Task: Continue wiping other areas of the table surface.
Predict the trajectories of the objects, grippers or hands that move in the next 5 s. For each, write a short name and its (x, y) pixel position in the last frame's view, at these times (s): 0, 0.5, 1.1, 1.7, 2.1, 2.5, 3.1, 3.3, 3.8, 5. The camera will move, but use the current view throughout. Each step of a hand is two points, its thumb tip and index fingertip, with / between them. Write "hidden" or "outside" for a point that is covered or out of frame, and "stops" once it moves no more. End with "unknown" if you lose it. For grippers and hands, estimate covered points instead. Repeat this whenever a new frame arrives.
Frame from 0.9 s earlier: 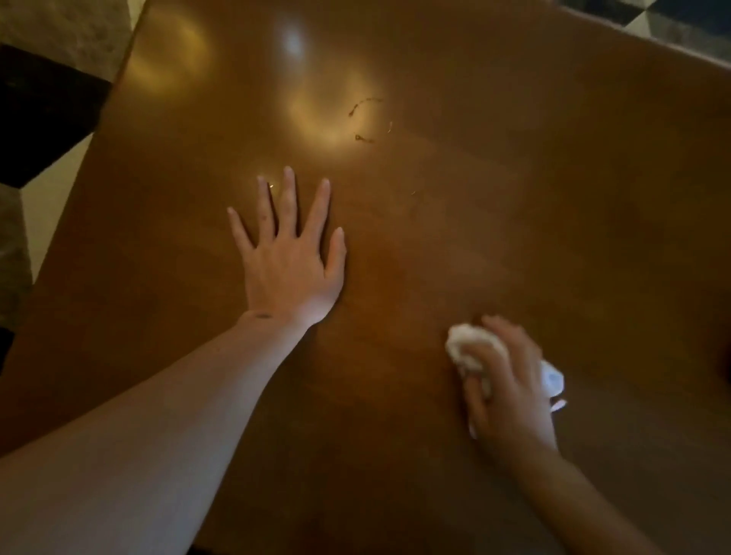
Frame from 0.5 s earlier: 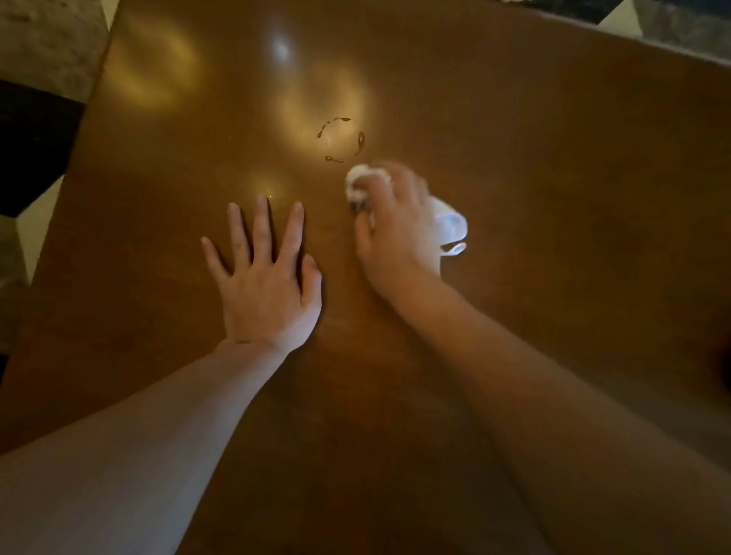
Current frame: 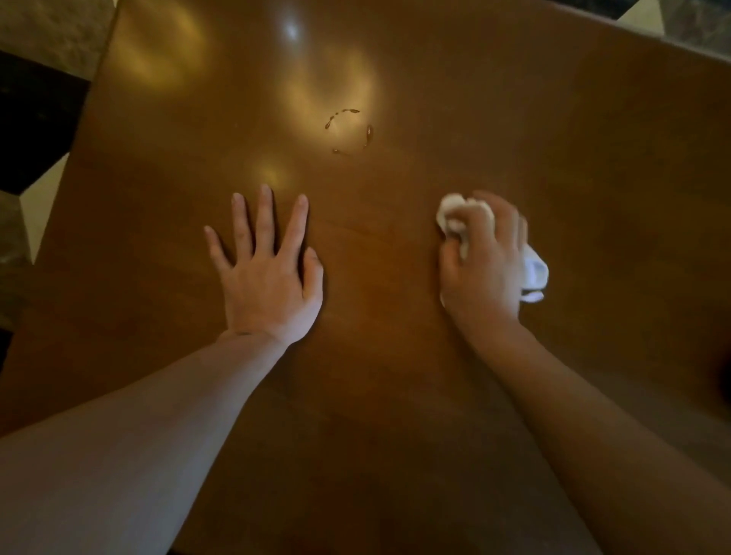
white cleaning cloth: (488, 243) (419, 358) (406, 215) (461, 271) (419, 97) (339, 127) (430, 89) (338, 67) (467, 211) (428, 260)
right hand: (455, 244)/(454, 223) (389, 385)/(375, 353) (370, 226)/(370, 202) (425, 286)/(422, 255) (383, 93)/(382, 70) (307, 148)/(299, 123) (395, 81)/(402, 57) (301, 66)/(295, 40) (438, 217)/(438, 188) (412, 262)/(407, 237)

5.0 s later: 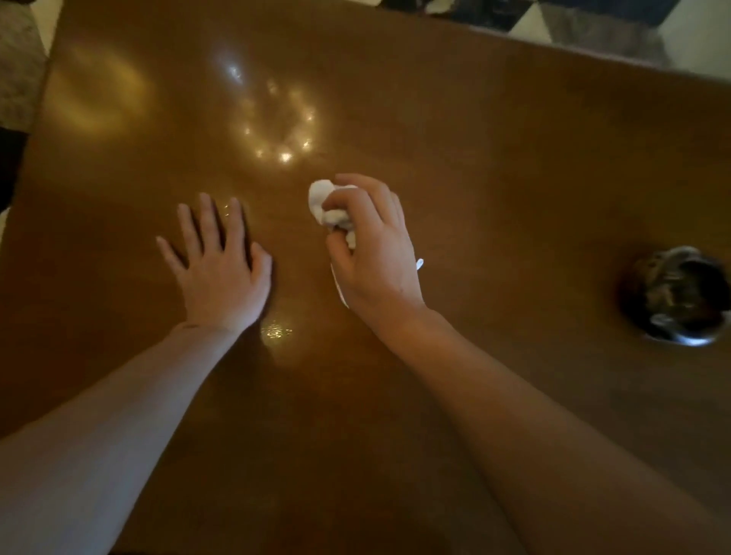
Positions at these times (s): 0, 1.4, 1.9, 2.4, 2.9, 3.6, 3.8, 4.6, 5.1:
white cleaning cloth: (353, 227) (567, 192) (551, 128) (568, 188) (483, 229) (589, 299) (726, 375) outside outside
left hand: (255, 239)/(227, 200) (426, 168)/(405, 129) (417, 173)/(403, 136) (417, 174)/(403, 134) (413, 174)/(405, 133) (488, 200)/(480, 144) (567, 248)/(546, 180) outside outside
right hand: (339, 230)/(332, 209) (558, 191)/(570, 165) (524, 115)/(533, 90) (545, 188)/(543, 164) (455, 232)/(440, 217) (585, 301)/(585, 281) (714, 373)/outside outside outside

